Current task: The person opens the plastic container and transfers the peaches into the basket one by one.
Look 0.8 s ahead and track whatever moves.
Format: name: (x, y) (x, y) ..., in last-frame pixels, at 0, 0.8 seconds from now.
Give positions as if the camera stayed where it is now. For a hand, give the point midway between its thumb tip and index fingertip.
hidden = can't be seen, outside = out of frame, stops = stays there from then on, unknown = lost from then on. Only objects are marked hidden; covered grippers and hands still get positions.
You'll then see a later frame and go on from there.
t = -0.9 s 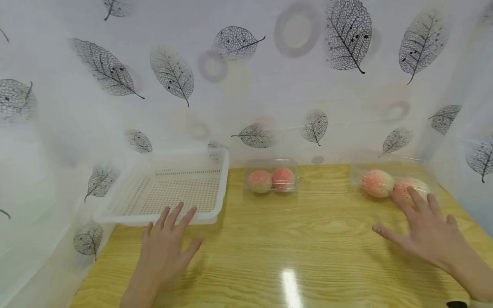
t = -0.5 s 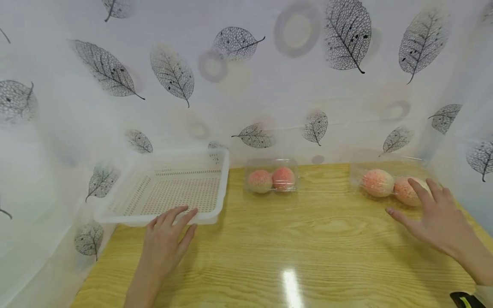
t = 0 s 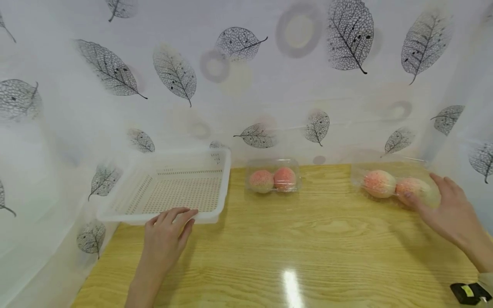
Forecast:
right hand: (423, 183) (447, 182)

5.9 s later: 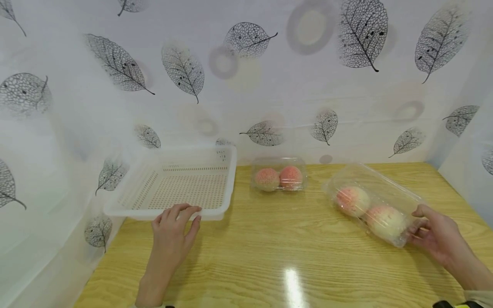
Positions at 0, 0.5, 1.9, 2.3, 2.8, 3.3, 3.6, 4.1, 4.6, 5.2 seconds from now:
large clear plastic clamshell container with two peaches: (374, 204) (375, 206) (373, 206) (371, 208) (366, 210) (360, 210) stops
left hand: (200, 216) (200, 216) (200, 216) (200, 215) (200, 215) (200, 215) (210, 215) (265, 224) (304, 236) (331, 231)
right hand: (414, 214) (415, 211) (420, 202) (412, 212) (405, 221) (393, 226) (393, 224) (368, 229) (352, 236) (349, 235)

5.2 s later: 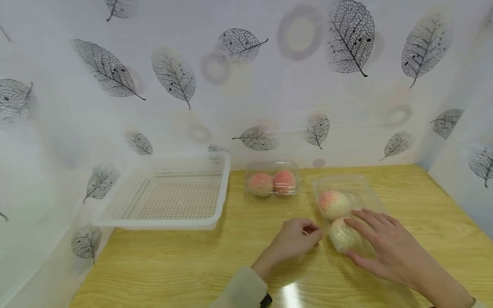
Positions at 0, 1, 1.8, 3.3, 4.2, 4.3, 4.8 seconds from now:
large clear plastic clamshell container with two peaches: (350, 213) (351, 213) (349, 212) (350, 212) (352, 213) (354, 213) (364, 217)
left hand: (325, 235) (332, 240) (331, 243) (331, 244) (327, 238) (322, 232) (315, 209)
right hand: (342, 239) (350, 236) (351, 236) (348, 233) (355, 235) (359, 237) (375, 247)

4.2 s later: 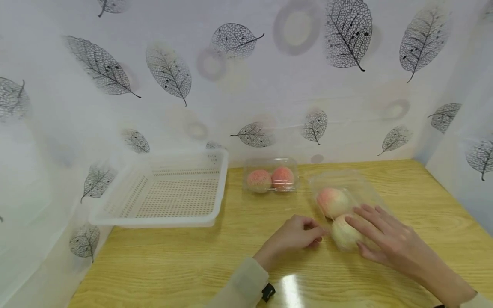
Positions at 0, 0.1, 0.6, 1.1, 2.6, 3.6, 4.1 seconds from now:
large clear plastic clamshell container with two peaches: (350, 210) (351, 210) (362, 213) (365, 213) stops
left hand: (325, 234) (320, 228) (313, 205) (315, 194) (317, 212) stops
right hand: (352, 231) (357, 233) (373, 242) (378, 247) (365, 227) (336, 214) (327, 210)

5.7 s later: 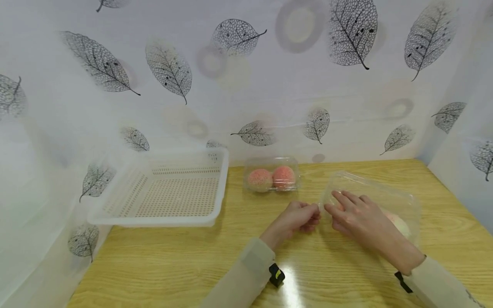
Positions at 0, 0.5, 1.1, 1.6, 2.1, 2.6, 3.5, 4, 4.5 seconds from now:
large clear plastic clamshell container with two peaches: (370, 211) (371, 210) (371, 211) (370, 211) (371, 212) (359, 213) (351, 213) (352, 209) (355, 203)
left hand: (319, 215) (318, 213) (308, 215) (292, 214) (295, 216) (314, 219) (327, 225) (328, 220) (326, 218)
right hand: (329, 212) (337, 214) (378, 225) (399, 225) (391, 232) (370, 238) (360, 241) (368, 231) (385, 222)

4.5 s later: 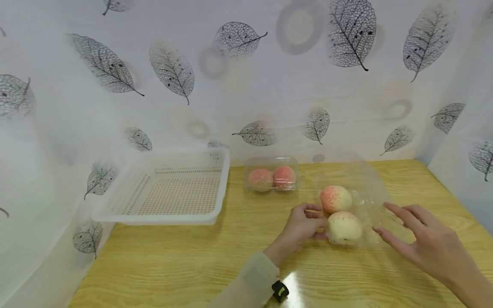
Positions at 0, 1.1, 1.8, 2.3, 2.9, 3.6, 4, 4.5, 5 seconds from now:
large clear plastic clamshell container with two peaches: (354, 202) (359, 196) (361, 193) (364, 191) stops
left hand: (326, 217) (320, 205) (318, 201) (318, 200) (318, 200) (318, 198) (318, 196) (316, 196) (286, 221)
right hand: (382, 221) (410, 201) (426, 200) (433, 203) (432, 205) (426, 213) (429, 212) (434, 210) (423, 213)

